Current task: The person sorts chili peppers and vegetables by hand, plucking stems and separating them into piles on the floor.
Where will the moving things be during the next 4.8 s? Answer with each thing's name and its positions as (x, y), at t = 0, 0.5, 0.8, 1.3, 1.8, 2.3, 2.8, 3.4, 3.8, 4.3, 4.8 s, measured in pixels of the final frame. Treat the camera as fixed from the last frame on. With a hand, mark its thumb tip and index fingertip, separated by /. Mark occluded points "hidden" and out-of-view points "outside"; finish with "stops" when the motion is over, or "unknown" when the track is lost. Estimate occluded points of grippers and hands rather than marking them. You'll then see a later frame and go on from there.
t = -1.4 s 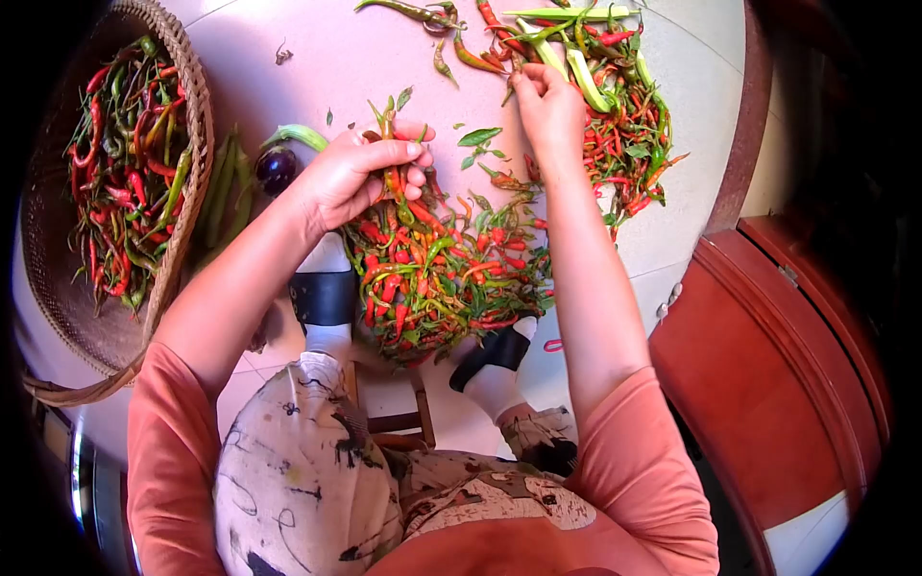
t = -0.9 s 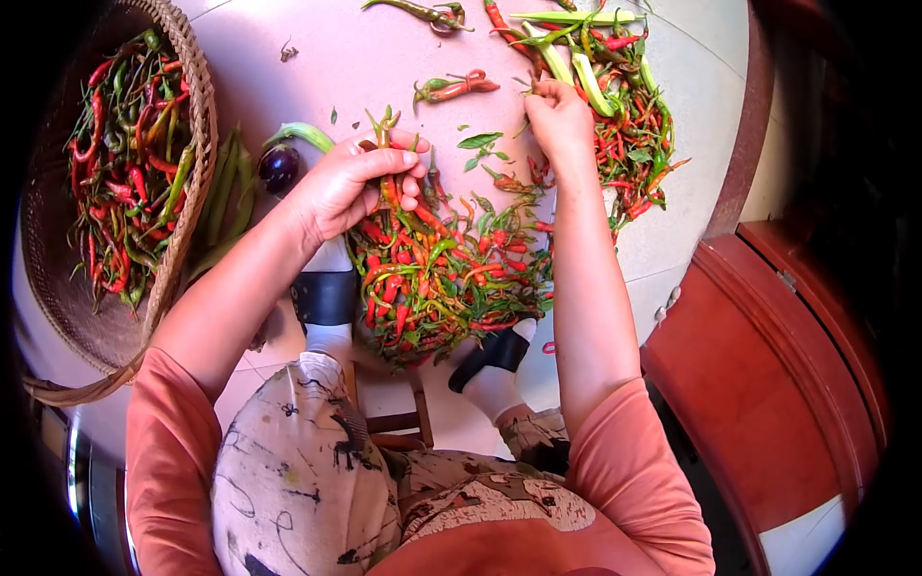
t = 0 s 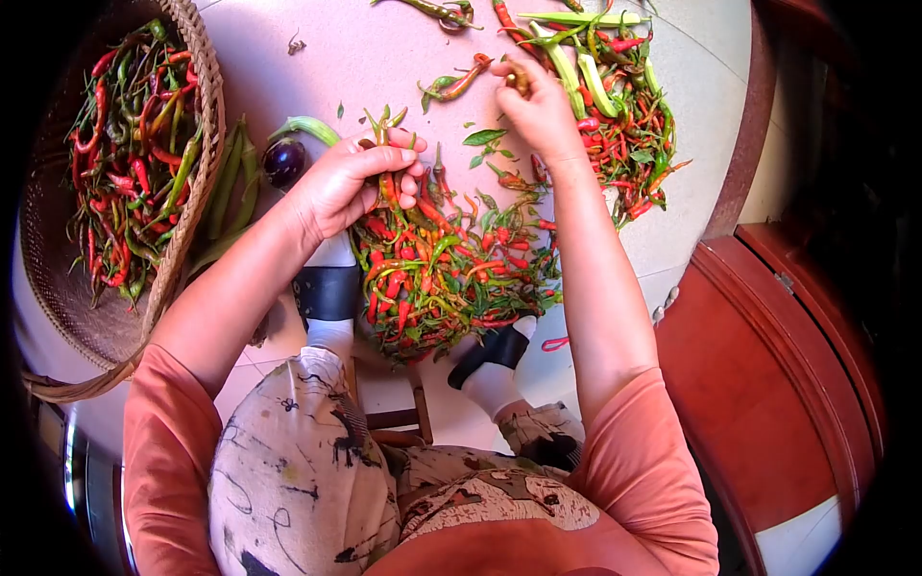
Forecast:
long dark green chilies: (435, 12) (435, 12) (435, 12) (435, 12) (457, 15) (357, 144) (348, 136) (455, 196) (473, 208) hidden hidden
long red chili: (510, 24) (510, 24) (510, 24) (510, 24) (510, 24) (510, 24) (504, 16) (550, 164) (486, 220) (108, 161) hidden
orange-brown chili: (462, 84) (470, 104) (486, 173) (418, 155) hidden hidden hidden hidden hidden hidden hidden
left hand: (407, 152)/(422, 146) (399, 156)/(413, 150) (411, 153)/(424, 145) (420, 162)/(429, 161) (134, 181)/(76, 97) (372, 92)/(407, 113) (362, 100)/(391, 111) (500, 171)/(517, 168) (521, 225)/(510, 225) (120, 220)/(123, 147) (137, 470)/(78, 421)
right hand: (496, 91)/(493, 76) (463, 118)/(473, 102) (489, 157)/(488, 162) (483, 155)/(494, 127) (445, 37)/(463, 18) (491, 51)/(497, 38) (512, 35)/(522, 26) (581, 180)/(579, 174) (572, 282)/(586, 263) (648, 438)/(686, 401) outside

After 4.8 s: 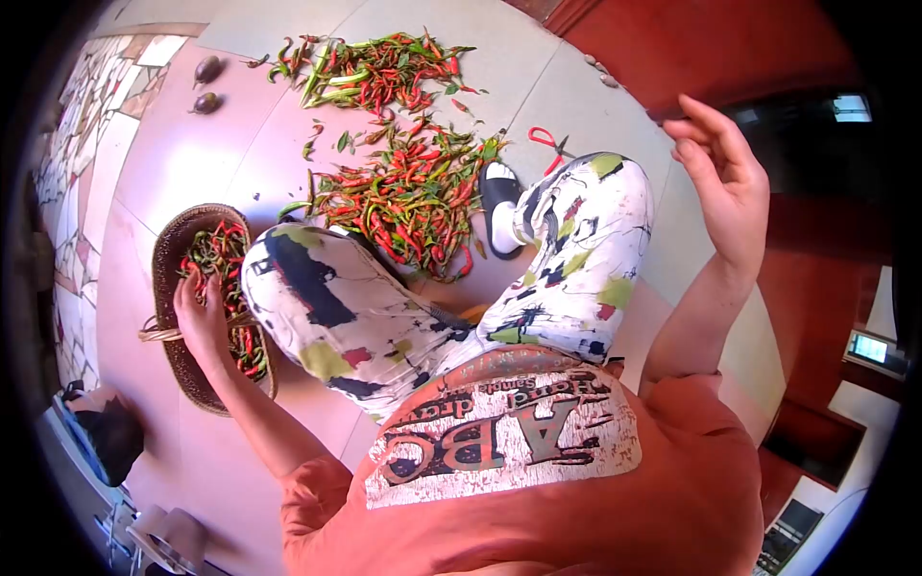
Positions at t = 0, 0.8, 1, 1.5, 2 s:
handful of loose red chilies: (406, 98) (406, 98) (388, 94) (379, 119) (383, 129)
left hand: (211, 278)/(192, 273) (358, 121)/(365, 97) (383, 108)/(384, 80) (362, 160)/(365, 139) (362, 126)/(360, 120)
right hand: (684, 145)/(687, 101) (422, 77)/(402, 64) (409, 92)/(389, 77) (403, 93)/(390, 88) (386, 108)/(385, 104)

